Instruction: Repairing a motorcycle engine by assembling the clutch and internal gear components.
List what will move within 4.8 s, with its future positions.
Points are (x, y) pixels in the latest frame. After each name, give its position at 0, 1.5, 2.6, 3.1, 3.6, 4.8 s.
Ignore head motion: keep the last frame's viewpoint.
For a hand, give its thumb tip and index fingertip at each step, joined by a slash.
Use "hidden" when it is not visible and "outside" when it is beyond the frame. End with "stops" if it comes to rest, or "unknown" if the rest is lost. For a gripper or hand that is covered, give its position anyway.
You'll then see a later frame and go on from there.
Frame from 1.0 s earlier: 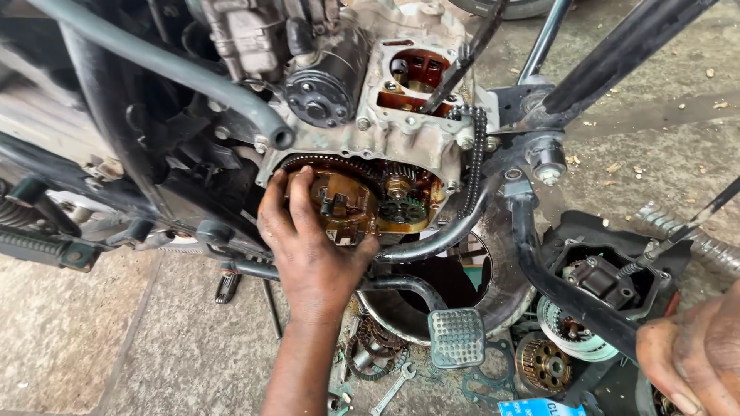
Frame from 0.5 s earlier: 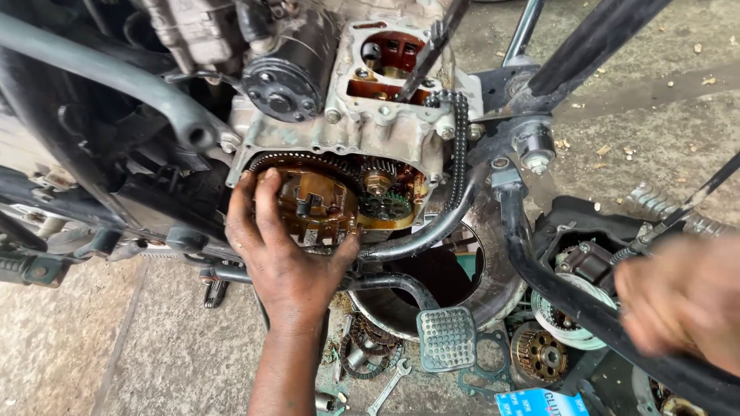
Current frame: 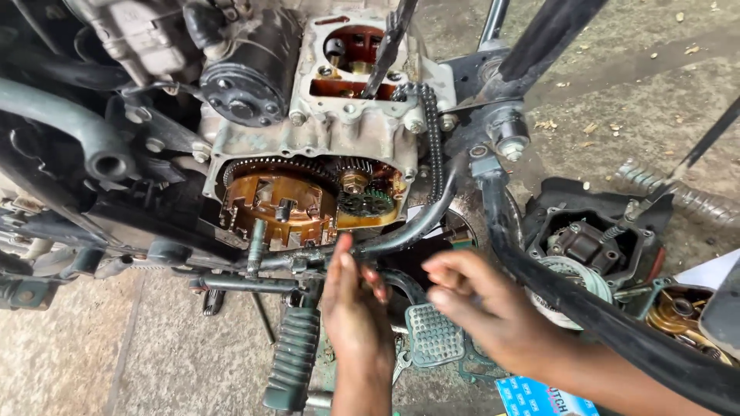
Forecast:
oily bronze clutch basket with ring gear: (281, 209) (300, 193) (282, 200) stops
left hand: (349, 258)/(350, 240) (356, 227)/(258, 162) (325, 328)/(293, 311) (332, 342)/(285, 318) (330, 349)/(286, 311) unknown
right hand: (435, 297)/(430, 276) (369, 279)/(385, 209) (707, 240)/(683, 234) unknown

